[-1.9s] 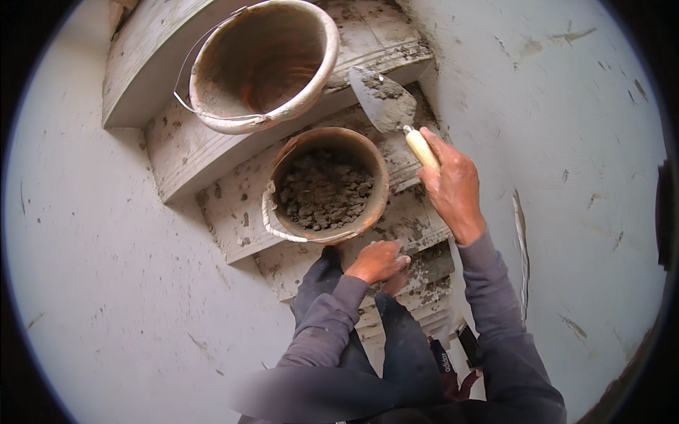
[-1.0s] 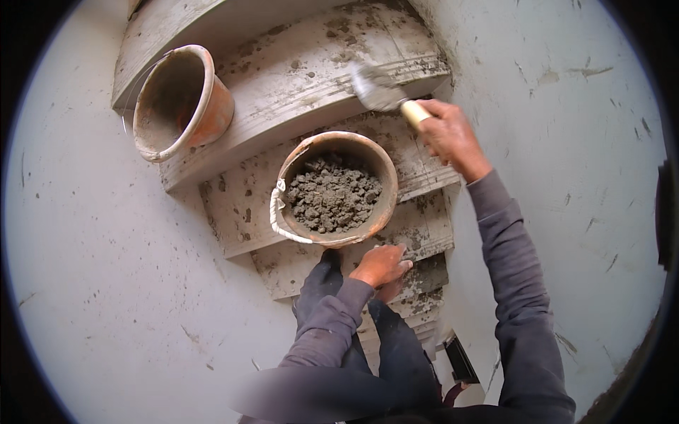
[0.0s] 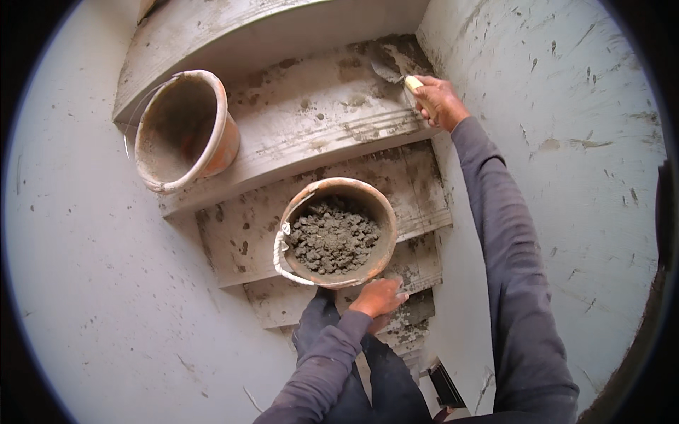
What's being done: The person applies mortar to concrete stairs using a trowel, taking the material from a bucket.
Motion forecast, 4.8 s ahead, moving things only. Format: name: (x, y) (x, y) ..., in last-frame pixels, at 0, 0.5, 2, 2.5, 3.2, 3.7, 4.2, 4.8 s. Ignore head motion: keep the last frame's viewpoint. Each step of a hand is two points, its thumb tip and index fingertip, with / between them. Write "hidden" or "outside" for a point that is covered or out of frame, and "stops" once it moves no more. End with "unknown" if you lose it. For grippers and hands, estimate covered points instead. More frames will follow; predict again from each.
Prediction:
trowel with pale wooden handle: (397, 75) (421, 90) (433, 60) (434, 83) (389, 81) (425, 86) (436, 122) (419, 156)
right hand: (415, 89)/(413, 77) (442, 112)/(433, 112) (450, 79)/(449, 74) (437, 116)/(438, 102) (415, 89)/(399, 92) (443, 100)/(432, 101) (448, 172)/(448, 144) (440, 213)/(438, 178)

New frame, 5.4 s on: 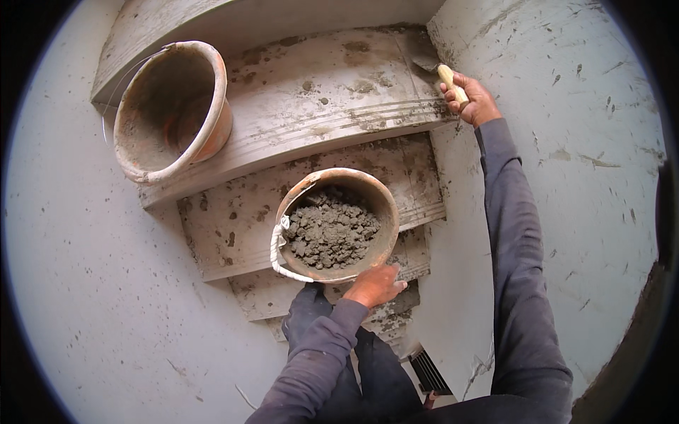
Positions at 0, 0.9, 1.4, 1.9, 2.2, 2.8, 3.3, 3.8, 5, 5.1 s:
trowel with pale wooden handle: (433, 66) (420, 127) (385, 116) (416, 191) (455, 266) (304, 288) (226, 215) (256, 300) (372, 326) (372, 328)
left hand: (403, 284)/(396, 271) (402, 290)/(393, 275) (411, 291)/(399, 283) (408, 294)/(397, 287) (384, 300)/(372, 294) (388, 357)/(384, 345) (306, 325)/(293, 315) (328, 319)/(317, 310) (301, 235)/(320, 237) (314, 238)/(331, 242)
right hand: (452, 75)/(444, 73) (441, 195)/(441, 160) (413, 164)/(409, 131) (423, 266)/(422, 241) (441, 316)/(445, 301) (336, 321)/(329, 296) (256, 245)/(240, 224) (296, 309)/(273, 300) (370, 357)/(371, 341) (370, 357)/(372, 341)

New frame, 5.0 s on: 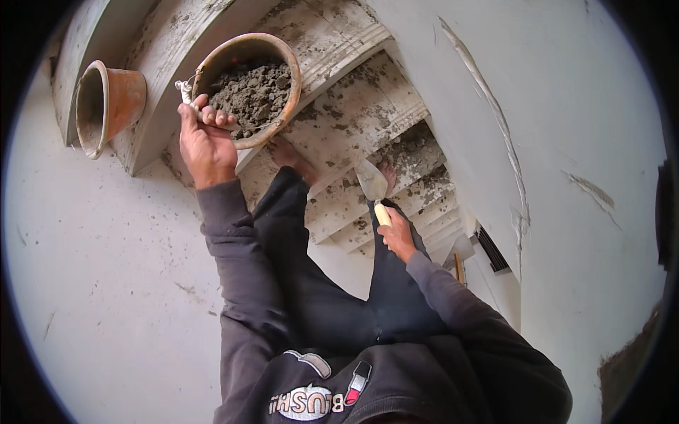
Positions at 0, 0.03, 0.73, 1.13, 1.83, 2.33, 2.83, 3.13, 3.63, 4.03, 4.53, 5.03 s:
trowel with pale wooden handle: (376, 191) (376, 193) (423, 191) (422, 188) (407, 189) (426, 189) (447, 246) (448, 258) (426, 287) (411, 295) (444, 263) (441, 205)
orange bucket with thin wire handle: (108, 106) (108, 106) (108, 106) (108, 106) (109, 103) (123, 108) (167, 167) (204, 161) (249, 170) (251, 182) (250, 190) (270, 246)
orange mortar bucket with white wrapped handle: (247, 90) (249, 91) (365, 150) (377, 130) stops
left hand: (179, 110)/(201, 103) (186, 106)/(209, 101) (357, 138)/(364, 149) (338, 106)/(326, 98) (114, 124)/(118, 120) (133, 157)/(131, 162) (176, 213)/(177, 218) (204, 215)/(205, 218) (237, 210)/(239, 211) (236, 217)/(238, 217) (245, 225)/(246, 225) (272, 273)/(272, 273)
right hand: (382, 229)/(382, 209) (383, 229)/(382, 209) (411, 218)/(413, 212) (409, 215)/(414, 210) (402, 209)/(402, 205) (427, 216)/(425, 210) (453, 266)/(452, 266) (447, 278)/(449, 277) (422, 306)/(425, 304) (404, 312)/(405, 313) (438, 283)/(441, 283) (449, 228)/(452, 223)

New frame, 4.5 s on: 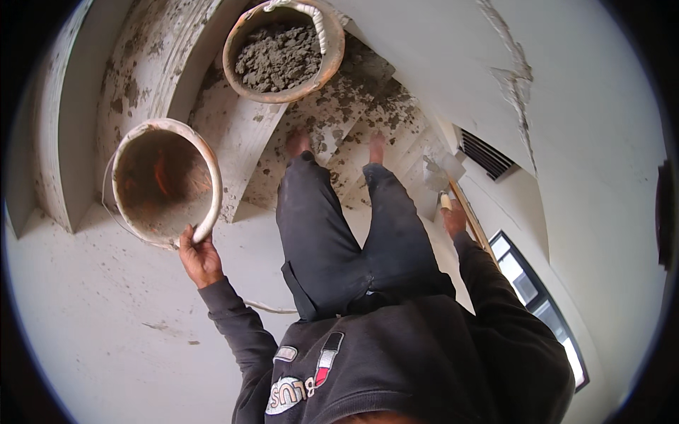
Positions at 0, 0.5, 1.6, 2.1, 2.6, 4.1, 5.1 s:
trowel with pale wooden handle: (439, 183) (410, 121) (353, 155) (346, 153) (341, 143) (362, 68) (382, 95)
orange bucket with thin wire handle: (167, 182) (214, 238) (316, 244) (315, 239) (323, 215) (332, 136) (323, 152)
left hand: (186, 227)/(188, 226) (240, 270)/(240, 269) (337, 268)/(333, 263) (335, 265)/(329, 260) (344, 243)/(333, 240) (347, 164)/(340, 165) (339, 181)/(333, 180)
right hand: (442, 209)/(445, 207) (430, 142)/(431, 136) (375, 163)/(372, 155) (375, 155)/(368, 147) (367, 156)/(367, 153) (374, 83)/(377, 85) (405, 121)/(404, 114)

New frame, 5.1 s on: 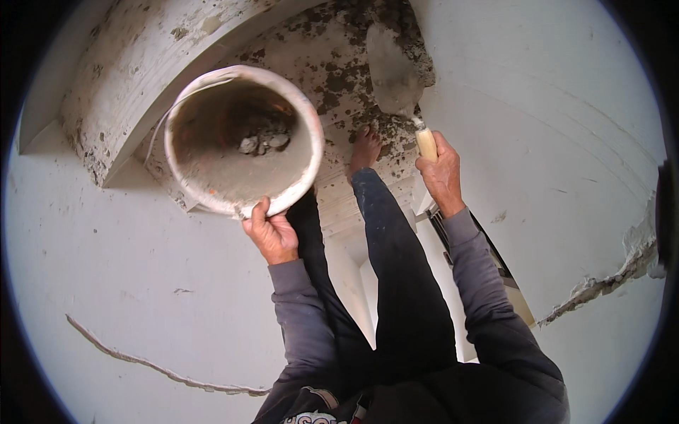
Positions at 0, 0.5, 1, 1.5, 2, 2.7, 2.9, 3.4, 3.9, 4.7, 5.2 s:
trowel with pale wooden handle: (404, 98) (352, 133) (416, 117) (421, 93) (385, 100) (391, 134) (403, 115) (408, 69) (405, 52) (398, 76) (395, 72)
orange bucket with thin wire handle: (244, 141) (218, 153) (246, 125) (270, 118) stops
left hand: (262, 198)/(255, 191) (243, 205)/(239, 199) (262, 189)/(250, 178) (274, 180)/(260, 171) (274, 179)/(260, 172) (274, 182)/(260, 171) (272, 183)/(259, 172) (275, 182)/(261, 171) stops
right hand: (417, 157)/(421, 145) (371, 155)/(377, 146) (424, 132)/(432, 132) (425, 113)/(432, 118) (414, 147)/(419, 129) (417, 167)/(417, 154) (425, 144)/(423, 135) (411, 99)/(412, 97) (408, 82)/(411, 83) (420, 142)/(422, 109) (417, 112)/(412, 94)

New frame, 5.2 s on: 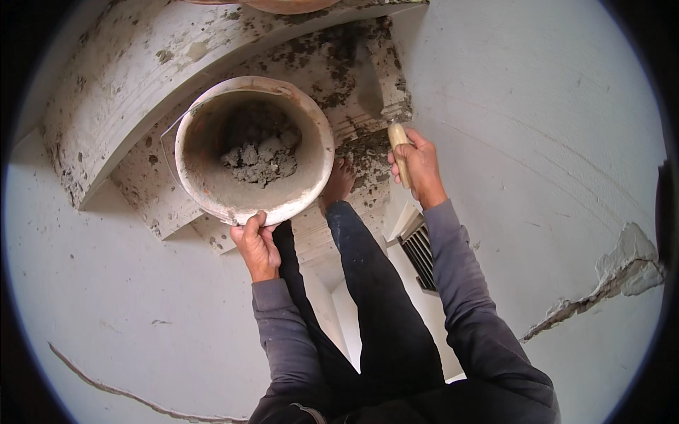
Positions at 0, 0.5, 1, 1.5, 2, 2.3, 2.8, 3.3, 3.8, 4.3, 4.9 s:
trowel with pale wooden handle: (380, 108) (345, 92) (390, 75) (392, 110) (329, 131) (314, 130) (295, 153) (356, 131) (393, 81) (387, 94) (354, 150)
right hand: (400, 149)/(395, 130) (366, 124)/(361, 108) (398, 107)/(398, 97) (415, 169)/(415, 142) (396, 186)/(384, 159) (389, 188)/(375, 159) (359, 174)/(339, 150) (385, 172)/(384, 153) (399, 112)/(396, 108) (392, 135)/(395, 124) (410, 206)/(410, 178)

